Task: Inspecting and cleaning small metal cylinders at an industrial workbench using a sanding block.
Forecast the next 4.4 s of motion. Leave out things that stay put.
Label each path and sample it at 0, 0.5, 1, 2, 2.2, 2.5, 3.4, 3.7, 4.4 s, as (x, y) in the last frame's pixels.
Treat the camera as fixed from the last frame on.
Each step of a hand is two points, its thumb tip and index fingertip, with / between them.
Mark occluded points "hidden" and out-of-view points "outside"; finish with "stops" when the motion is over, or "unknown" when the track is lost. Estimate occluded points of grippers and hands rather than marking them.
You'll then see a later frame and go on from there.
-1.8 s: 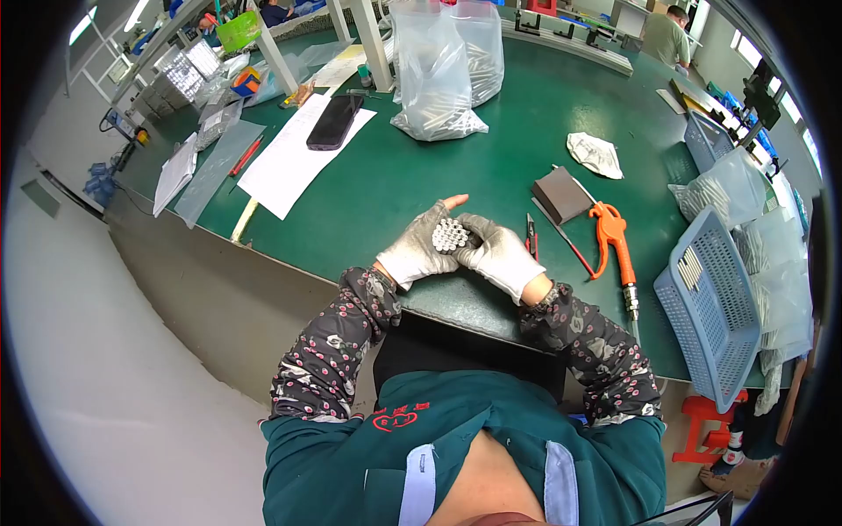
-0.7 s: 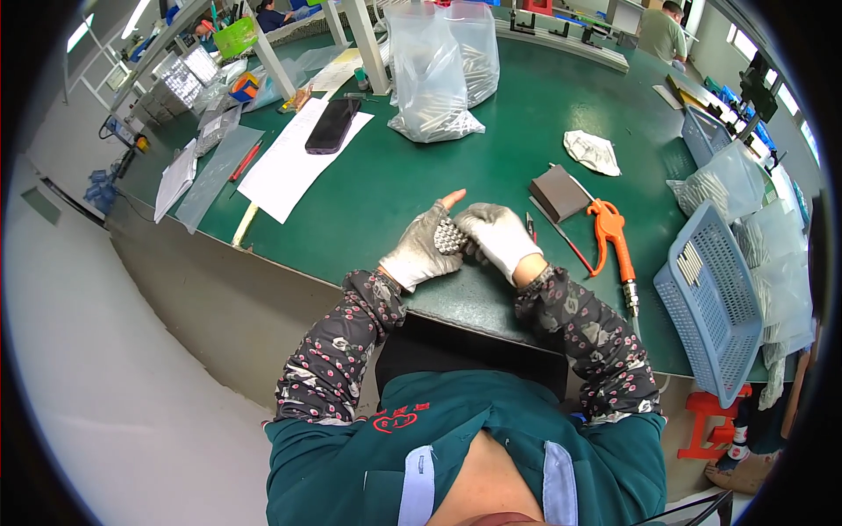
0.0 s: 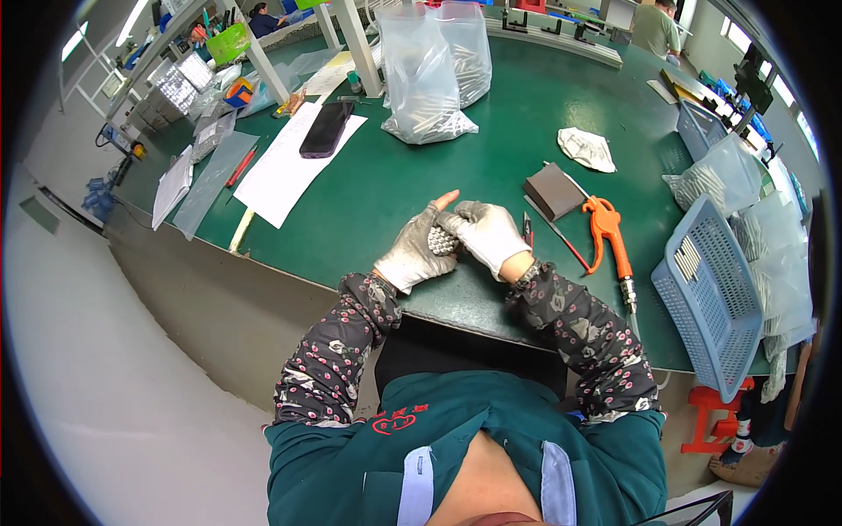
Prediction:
thin metal file with red handle: (558, 233) (558, 233) (558, 233) (558, 233) (558, 233) (558, 233) (558, 233) (558, 233) (523, 213)
left hand: (453, 258)/(456, 189) (455, 259)/(456, 192) (454, 260)/(459, 194) (452, 267)/(457, 196) (452, 266)/(456, 196) (451, 262)/(455, 191) (453, 263)/(450, 236) (458, 262)/(455, 236) (455, 259)/(456, 233)
right hand: (441, 218)/(452, 224) (446, 219)/(456, 223) (472, 203)/(471, 207) (488, 184)/(492, 190) (500, 193)/(505, 199) (501, 216)/(503, 213) (469, 222)/(476, 220) (574, 245)/(576, 247) (550, 221)/(538, 215)

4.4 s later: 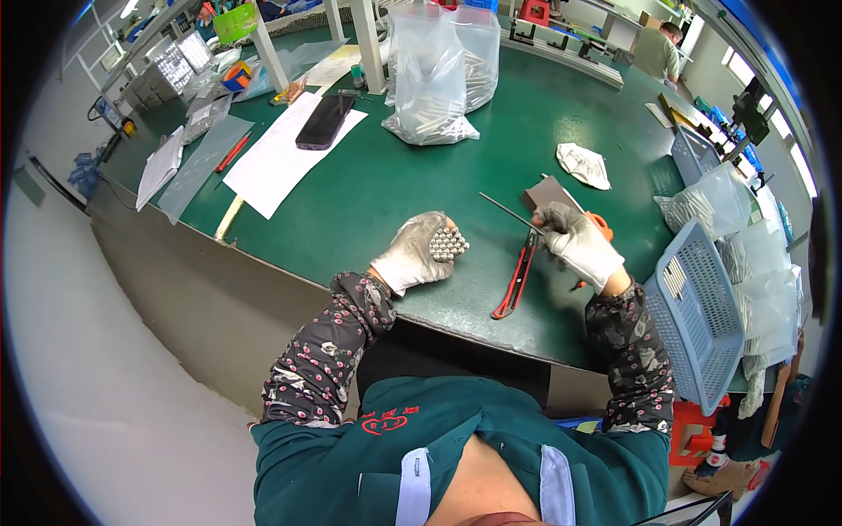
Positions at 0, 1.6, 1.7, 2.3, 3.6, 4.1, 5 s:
thin metal file with red handle: (526, 222) (480, 234) (480, 236) (476, 235) (457, 233) (455, 232) (455, 218)
right hand: (548, 233)/(535, 225) (494, 246)/(500, 246) (494, 247)/(501, 247) (491, 245)/(498, 245) (471, 276)/(465, 244) (470, 272)/(464, 245) (465, 256)/(465, 233)

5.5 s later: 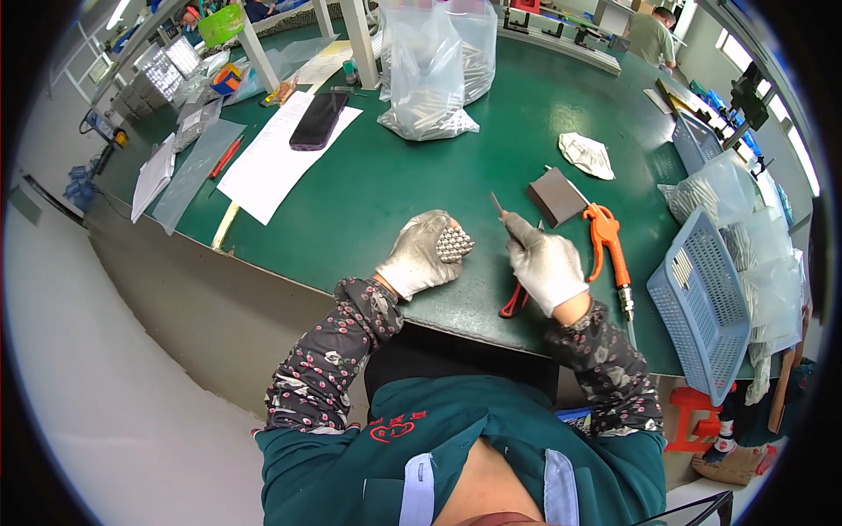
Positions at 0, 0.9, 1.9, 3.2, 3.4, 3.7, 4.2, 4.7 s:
bundle of small metal cylinders: (454, 245) (440, 245) (453, 244) (450, 241) (445, 245) (444, 244) (434, 241) (435, 242)
gray-brown sanding block: (556, 196) (466, 231) (480, 206) (534, 188) (544, 198) (559, 214) stops
left hand: (459, 262)/(455, 236) (456, 261)/(450, 235) (460, 261)/(454, 234) (454, 264)/(455, 233) (456, 269)/(455, 240) (454, 272)/(450, 228) (456, 278)/(456, 215) (454, 274)/(455, 199)
right hand: (512, 246)/(506, 222) (472, 244)/(468, 221) (472, 222)/(479, 207) (527, 209)/(533, 183) (510, 229)/(518, 197) (452, 253)/(458, 222) (447, 253)/(445, 230) (449, 252)/(447, 223)

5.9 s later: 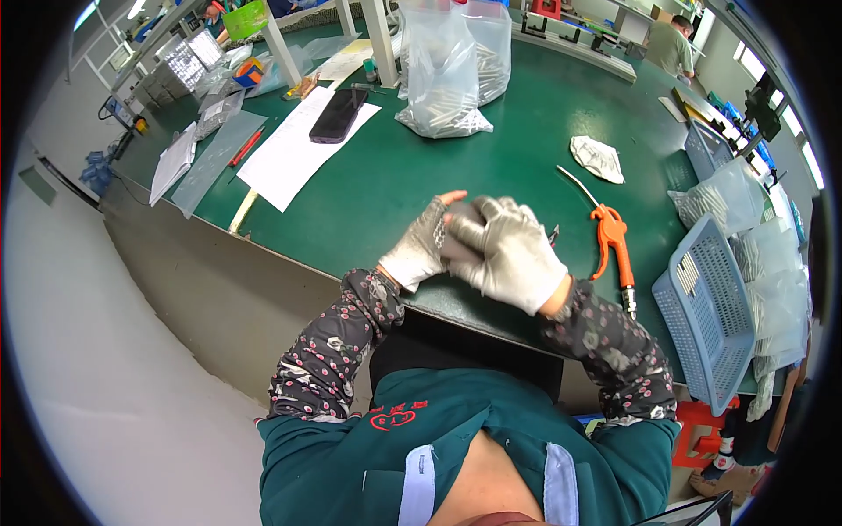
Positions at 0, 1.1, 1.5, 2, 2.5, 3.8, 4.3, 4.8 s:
gray-brown sanding block: (462, 234) (508, 207) (545, 185) (565, 195) stops
orange air blow gun: (612, 230) (612, 230) (612, 230) (612, 230) (611, 232) (564, 303) (565, 300) (552, 297)
right hand: (473, 236)/(476, 204) (500, 228)/(508, 190) (537, 199)/(549, 177) (624, 233)/(633, 225) (619, 244)/(634, 219) (558, 339)/(563, 309) (558, 336)/(566, 304) (551, 324)/(561, 295)

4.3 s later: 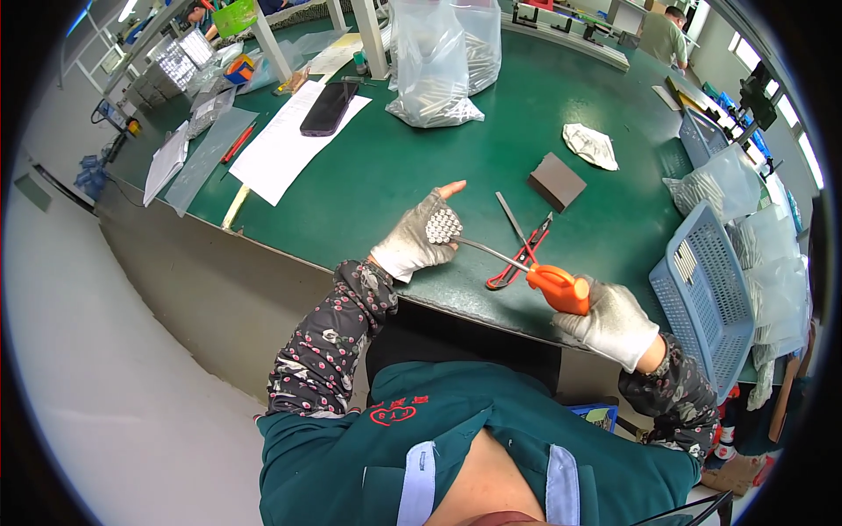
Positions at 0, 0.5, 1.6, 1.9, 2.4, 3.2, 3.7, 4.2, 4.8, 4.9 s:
red utility knife: (521, 255) (521, 255) (521, 255) (521, 255) (521, 255) (525, 258) (507, 255) (495, 249) stops
thin metal file with red handle: (520, 234) (520, 234) (520, 234) (520, 234) (511, 216) (553, 209) stops
orange air blow gun: (559, 288) (546, 285) (608, 202) stops
right hand: (554, 325)/(561, 293) (546, 313)/(555, 283) (570, 221)/(573, 204) (543, 236)/(539, 223) (529, 245)/(525, 223) (541, 278)/(535, 253) (509, 267)/(502, 241) (500, 262)/(495, 239) unknown

